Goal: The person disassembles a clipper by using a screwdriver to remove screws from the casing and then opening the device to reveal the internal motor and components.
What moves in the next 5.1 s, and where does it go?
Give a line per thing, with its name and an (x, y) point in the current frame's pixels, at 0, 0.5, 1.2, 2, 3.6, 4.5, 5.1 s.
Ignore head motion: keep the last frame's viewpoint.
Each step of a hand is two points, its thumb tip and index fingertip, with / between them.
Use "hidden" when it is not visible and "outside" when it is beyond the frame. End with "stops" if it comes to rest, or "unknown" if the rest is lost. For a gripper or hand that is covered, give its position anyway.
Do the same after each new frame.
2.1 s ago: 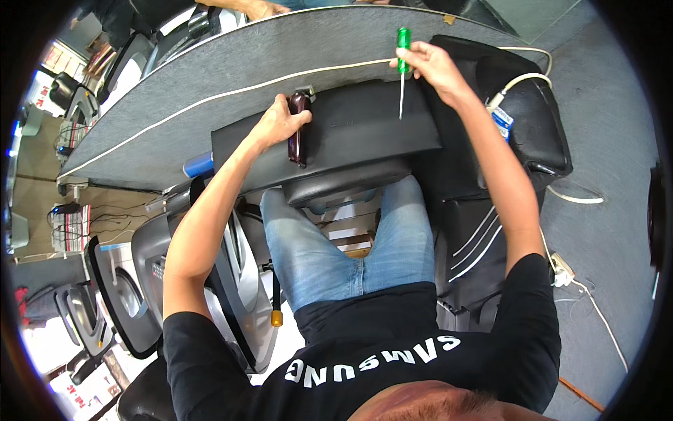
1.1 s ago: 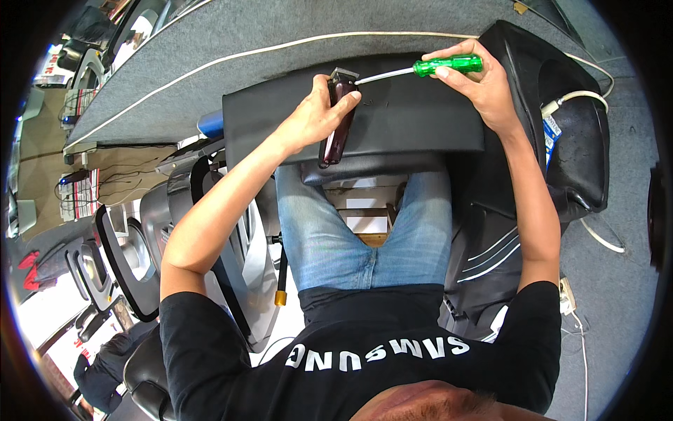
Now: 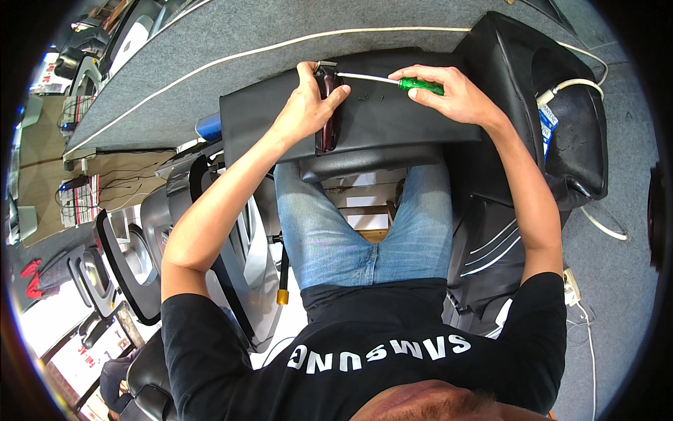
green-handled screwdriver: (403, 82) (401, 85) (392, 92) (397, 95) (391, 96) (397, 94) (397, 96)
left hand: (349, 87)/(317, 70) (351, 90)/(318, 71) (348, 98)/(326, 70) (347, 102)/(325, 79) (346, 108)/(328, 86) stops
right hand: (411, 94)/(393, 78) (409, 93)/(392, 81) (404, 97)/(394, 96) (399, 99)/(388, 71) (405, 106)/(394, 79) (401, 101)/(401, 90) (400, 102)/(400, 92)

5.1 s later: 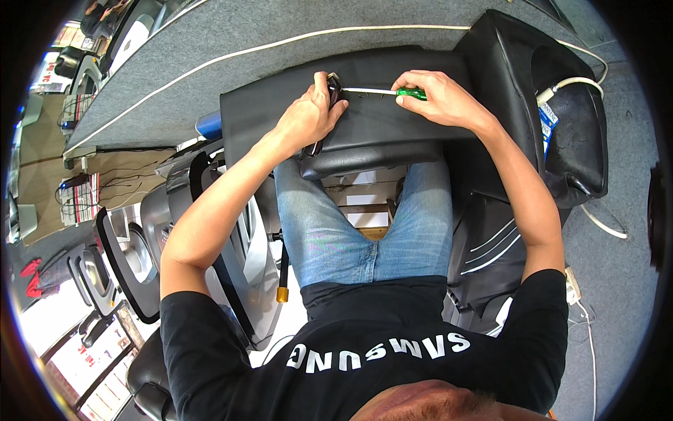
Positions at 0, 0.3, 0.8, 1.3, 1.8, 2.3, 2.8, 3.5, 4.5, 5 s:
green-handled screwdriver: (396, 93) (395, 91) (388, 78) (385, 85) (382, 97) (380, 105) (381, 98) (383, 90) (398, 75) (393, 77)
hair clipper body: (327, 113) (326, 113) (355, 115) (358, 118) (360, 117) (361, 124) (360, 121) (361, 117) (338, 123) (342, 120)
maroon clipper cover: (330, 114) (329, 114) (361, 115) (363, 118) (364, 119) (366, 123) (365, 119) (367, 117) (341, 128) (345, 124)
left hand: (344, 103)/(326, 84) (345, 103)/(325, 81) (376, 117)/(357, 78) (378, 125)/(360, 82) (375, 125)/(363, 88) (376, 127)/(366, 94) (376, 123)/(362, 91) (376, 124)/(359, 93) (345, 89)/(326, 97) (346, 82)/(329, 92)
right hand: (400, 99)/(400, 89) (399, 98)/(400, 88) (385, 96)/(386, 85) (379, 101)/(386, 98) (384, 110)/(387, 101) (387, 118)/(387, 105) (385, 113)/(387, 101) (383, 106)/(389, 102) (400, 86)/(404, 80) (392, 85)/(390, 74)

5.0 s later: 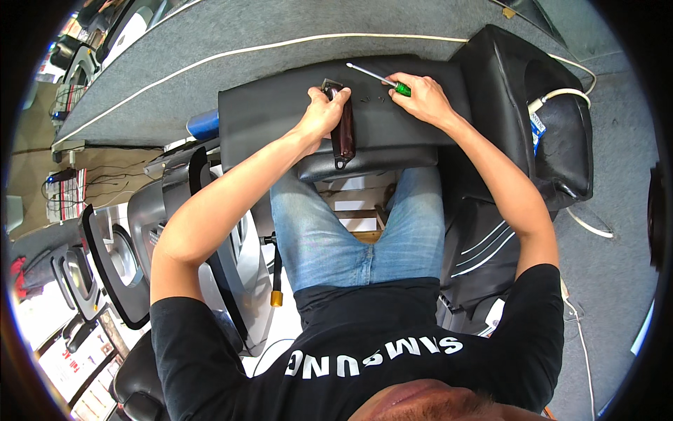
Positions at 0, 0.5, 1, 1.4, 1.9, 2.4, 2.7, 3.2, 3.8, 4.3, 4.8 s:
green-handled screwdriver: (392, 84) (406, 83) (406, 120) (391, 121) (393, 170) (389, 167) (388, 168) (399, 146) (359, 127) (364, 119) (358, 118)
hair clipper body: (341, 124) (356, 107) (371, 108) (359, 108) (324, 71) (331, 72) (332, 73) (331, 78) (334, 83) (330, 76) (322, 78)
maroon clipper cover: (344, 128) (361, 109) (379, 109) (362, 109) (329, 72) (336, 72) (337, 72) (336, 78) (341, 83) (334, 69) (326, 75)
left hand: (348, 86)/(328, 96) (346, 69)/(347, 74) (371, 80)/(361, 73) (375, 82)/(354, 78) (343, 48)/(320, 42) (353, 56)/(327, 47) (353, 57)/(326, 45) (351, 62)/(324, 53) (352, 65)/(324, 61) (344, 63)/(313, 53) (337, 66)/(299, 46)
right hand: (391, 92)/(389, 81) (386, 90)/(404, 102) (375, 127)/(388, 124) (368, 128)/(385, 119) (394, 185)/(392, 159) (387, 181)/(384, 156) (387, 181)/(383, 156) (380, 164)/(388, 152) (341, 134)/(352, 133) (345, 131)/(352, 137) (343, 133)/(341, 135)

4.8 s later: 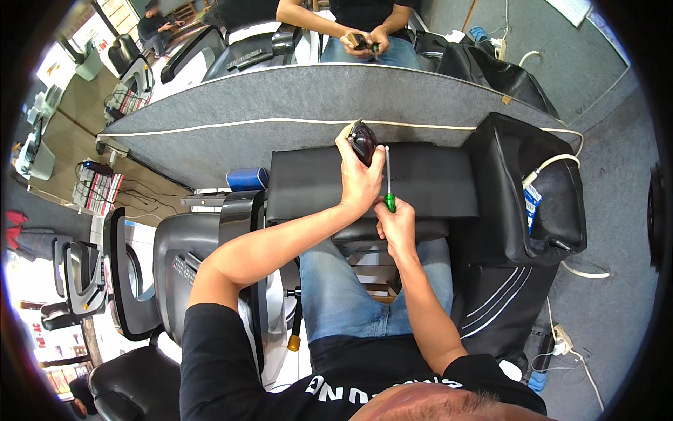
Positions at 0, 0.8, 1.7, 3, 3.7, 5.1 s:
green-handled screwdriver: (389, 192) (402, 195) (404, 194) (400, 186) (398, 181) (377, 191)
hair clipper body: (367, 156) (374, 157) (376, 156) (382, 160) (376, 158) (370, 166)
maroon clipper cover: (370, 154) (378, 155) (379, 153) (387, 159) (383, 163) hidden
left hand: (379, 147)/(353, 127) (388, 149)/(360, 125) (394, 150)/(369, 127) (392, 160)/(372, 126) (387, 139)/(371, 136) (385, 141)/(372, 145)
right hand: (376, 203)/(374, 205) (381, 199)/(382, 200) (385, 198)/(386, 203) (388, 200)/(389, 206) (388, 196)/(390, 199) (378, 201)/(383, 193)

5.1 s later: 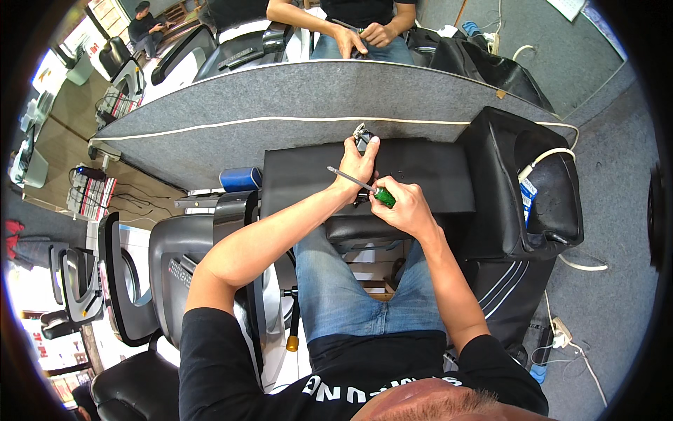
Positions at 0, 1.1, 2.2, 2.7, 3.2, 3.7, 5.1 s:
green-handled screwdriver: (371, 188) (389, 180) (381, 172) (363, 186) (368, 192) (384, 179) (372, 171)
hair clipper body: (364, 163) (366, 142) (356, 148) (361, 161) (361, 159) stops
left hand: (378, 137)/(365, 141) (378, 135)/(353, 111) (367, 127)/(352, 124) (373, 135)/(360, 138) (373, 130)/(362, 137) (374, 127)/(359, 127) (367, 124)/(358, 133)
right hand: (373, 198)/(377, 190) (373, 190)/(371, 195) (372, 188)/(376, 193) (372, 195)/(380, 188) (371, 195)/(376, 187) (370, 188)/(372, 194) (372, 183)/(377, 175)

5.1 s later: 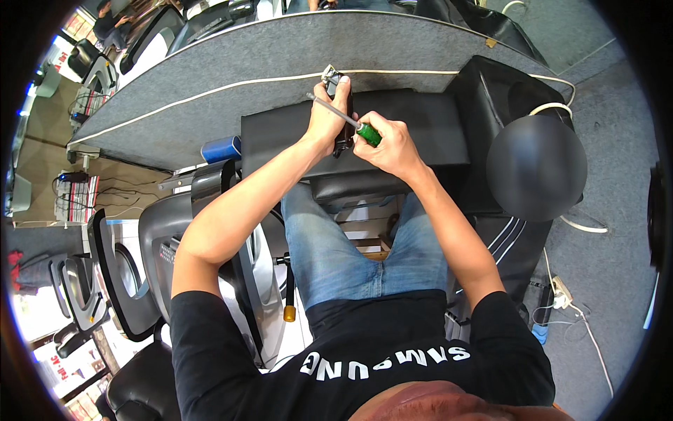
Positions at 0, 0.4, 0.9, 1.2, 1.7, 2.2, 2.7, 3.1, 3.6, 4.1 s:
green-handled screwdriver: (355, 124) (411, 109) (402, 116) (404, 117) (413, 115) (379, 114) (379, 114) (379, 110) (385, 109) (436, 109)
maroon clipper cover: hidden (348, 115) (350, 114) (351, 115) (354, 115) (358, 111) (360, 115) (361, 115) (366, 113) (422, 108)
left hand: (346, 75)/(337, 86) (341, 74)/(335, 88) (345, 73)/(339, 88) (347, 75)/(338, 89) (348, 74)/(346, 88) (341, 76)/(348, 85) (346, 80)/(348, 84) (349, 84)/(349, 84) (344, 83)/(348, 86) (326, 81)/(352, 90)
right hand: (356, 137)/(361, 128) (408, 118)/(416, 123) (403, 125)/(409, 124) (405, 126)/(409, 126) (405, 118)/(414, 129) (353, 123)/(363, 125) (356, 124)/(369, 134) (356, 117)/(369, 121) (362, 115)/(378, 126) (418, 109)/(426, 122)

